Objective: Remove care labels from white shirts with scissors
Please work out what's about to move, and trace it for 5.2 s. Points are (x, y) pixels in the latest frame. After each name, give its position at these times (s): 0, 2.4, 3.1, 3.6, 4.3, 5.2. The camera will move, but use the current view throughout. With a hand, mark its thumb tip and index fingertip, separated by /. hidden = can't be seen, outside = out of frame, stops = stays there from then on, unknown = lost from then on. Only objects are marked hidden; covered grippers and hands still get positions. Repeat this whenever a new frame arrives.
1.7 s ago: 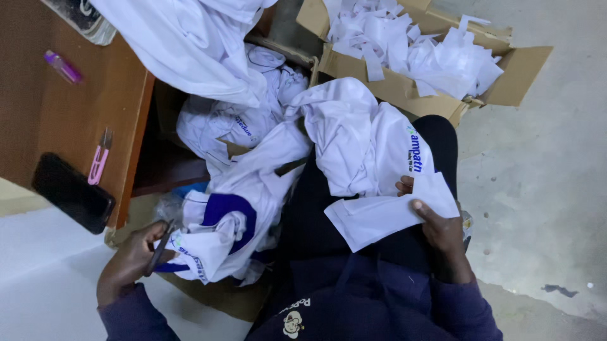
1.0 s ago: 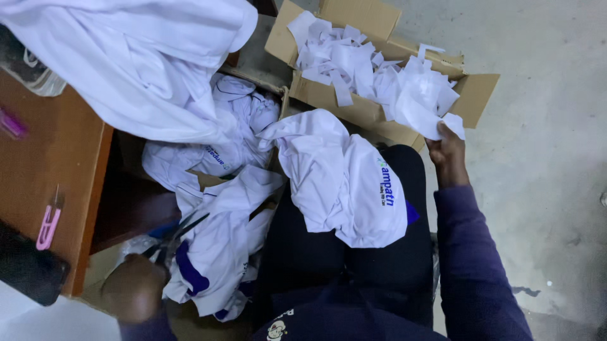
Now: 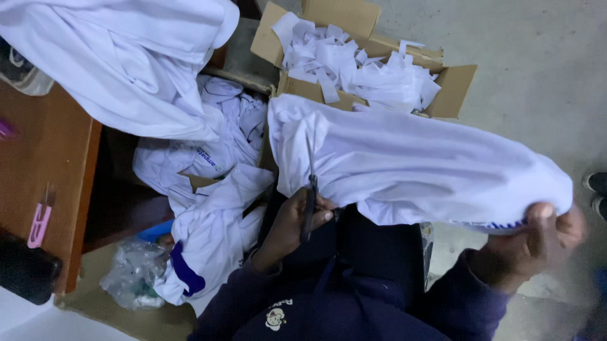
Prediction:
large black-handled scissors: (312, 182) (322, 199) (375, 216) (249, 160) (302, 180) (352, 182)
white polo shirt with blue collar: (413, 169) (339, 186) (343, 189) (333, 179) (354, 175) (348, 167)
left hand: (333, 218)/(325, 209) (329, 269)/(343, 240) (361, 271)/(368, 263) (290, 193)/(279, 185) (346, 225)/(342, 211) (372, 228)/(359, 212)
right hand: (520, 208)/(518, 196) (355, 194)/(357, 166) (358, 230)/(364, 197) (363, 246)/(357, 227) (428, 201)/(416, 199) (393, 217)/(404, 202)

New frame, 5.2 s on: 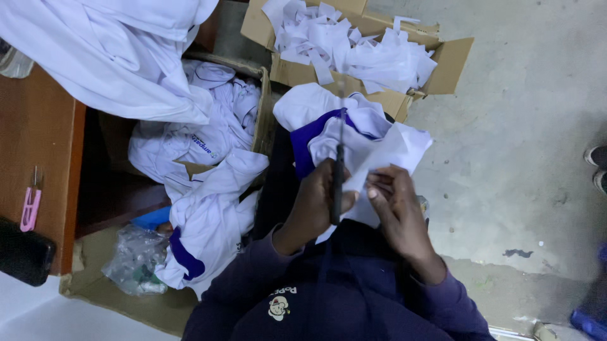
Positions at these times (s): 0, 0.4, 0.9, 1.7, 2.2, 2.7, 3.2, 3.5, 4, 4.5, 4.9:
large black-handled scissors: (340, 152) (377, 166) (333, 218) (335, 227) (341, 227) (346, 216) (350, 202) (336, 166) (294, 101) (316, 54) (257, 106)
white polo shirt with blue collar: (337, 137) (334, 138) (344, 144) (342, 145) (331, 148) (329, 148) (330, 149) (321, 141) (341, 127) (351, 122) (342, 138)
white backing offcut: hidden hidden hidden hidden hidden (405, 195) (396, 205) (371, 203) (406, 79) (391, 61) (391, 61)
left hand: (360, 197)/(348, 182) (375, 212)/(367, 189) (332, 250)/(321, 246) (319, 259)/(310, 255) (331, 266)/(324, 254) (340, 255)/(335, 252) (348, 236)/(341, 236) (340, 200)/(332, 208) (313, 134)/(308, 123) (347, 98)/(338, 87) (313, 123)/(299, 115)
right hand: (383, 186)/(394, 171) (394, 199)/(369, 176) (416, 181)/(411, 167) (404, 196)/(400, 171) (386, 213)/(387, 188) (379, 230)/(380, 208) (375, 238)/(371, 228) (361, 229)/(360, 218) (407, 70)/(399, 72) (406, 97)/(394, 103) (355, 195)/(356, 175)

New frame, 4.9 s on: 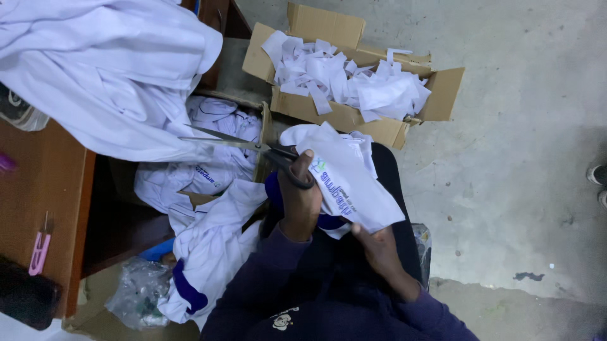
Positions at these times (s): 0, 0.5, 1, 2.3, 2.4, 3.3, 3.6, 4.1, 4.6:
large black-handled scissors: (258, 148) (293, 217) (317, 197) (343, 226) (341, 226) (318, 256) (323, 255) (325, 256) (331, 253)
white polo shirt with blue collar: (340, 175) (341, 194) (341, 179) (329, 187) stops
white backing offcut: hidden hidden hidden (407, 184) (405, 185) (410, 218) (412, 221) (407, 225) (394, 239)
left hand: (311, 161)/(298, 153) (342, 256)/(343, 250) (328, 235)/(319, 224) (335, 267)/(325, 262) (332, 264)/(323, 257) (293, 289)/(291, 278) (305, 288)/(297, 278) (310, 288)/(299, 278) (315, 290)/(307, 275)
right hand: (355, 231)/(355, 210) (378, 166)/(398, 192) (324, 232)/(326, 221) (368, 226)/(366, 227) (373, 225)/(367, 212) (380, 240)/(385, 218) (381, 247)/(385, 223) (377, 253)/(378, 232) (365, 269)/(367, 247)

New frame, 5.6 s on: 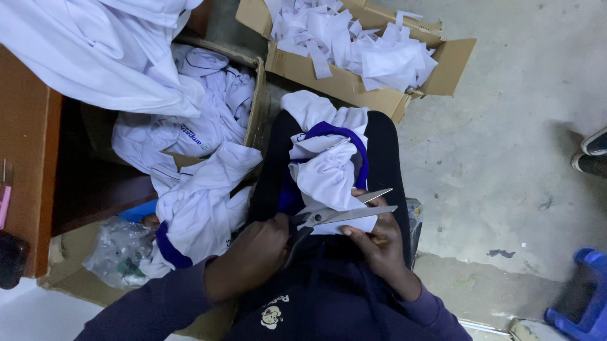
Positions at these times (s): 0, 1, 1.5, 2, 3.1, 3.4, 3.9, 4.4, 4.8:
large black-handled scissors: (316, 218) (322, 111) (311, 118) (242, 123) (132, 205) outside outside outside outside
white polo shirt with blue collar: (327, 156) (338, 153) (335, 154) (326, 153) (202, 214) stops
white backing offcut: (349, 220) (385, 91) (386, 53) stops
left hand: (287, 248)/(284, 241) (336, 144)/(319, 128) (329, 143)/(316, 131) (291, 174)/(280, 140) (137, 249)/(120, 239) outside outside (116, 193)/(117, 180) (191, 127)/(186, 128)
right hand: (346, 233)/(343, 227) (414, 91)/(406, 90) (385, 70)/(381, 82) (345, 172)/(342, 128) (242, 245)/(250, 234) (248, 211)/(250, 197) (252, 206)/(248, 196) (244, 201)/(243, 194) (241, 188)/(239, 188)

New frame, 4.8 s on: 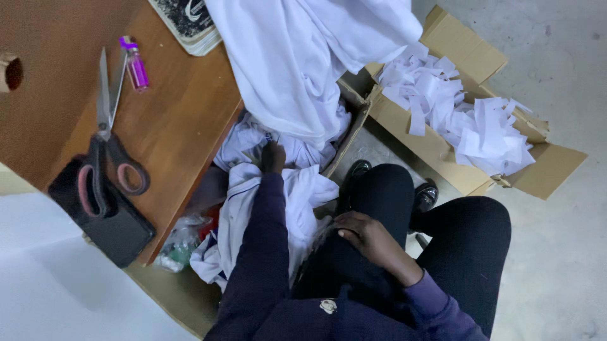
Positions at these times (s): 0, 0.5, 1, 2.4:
white polo shirt with blue collar and black lettering: (258, 144) (264, 145) (357, 235) (399, 244)
left hand: (285, 145)/(278, 143) (294, 145)/(290, 153) outside (411, 257)/(417, 239)
right hand: (338, 236)/(333, 233) (343, 237)/(336, 232) (444, 310)/(390, 274) (488, 309)/(481, 292)

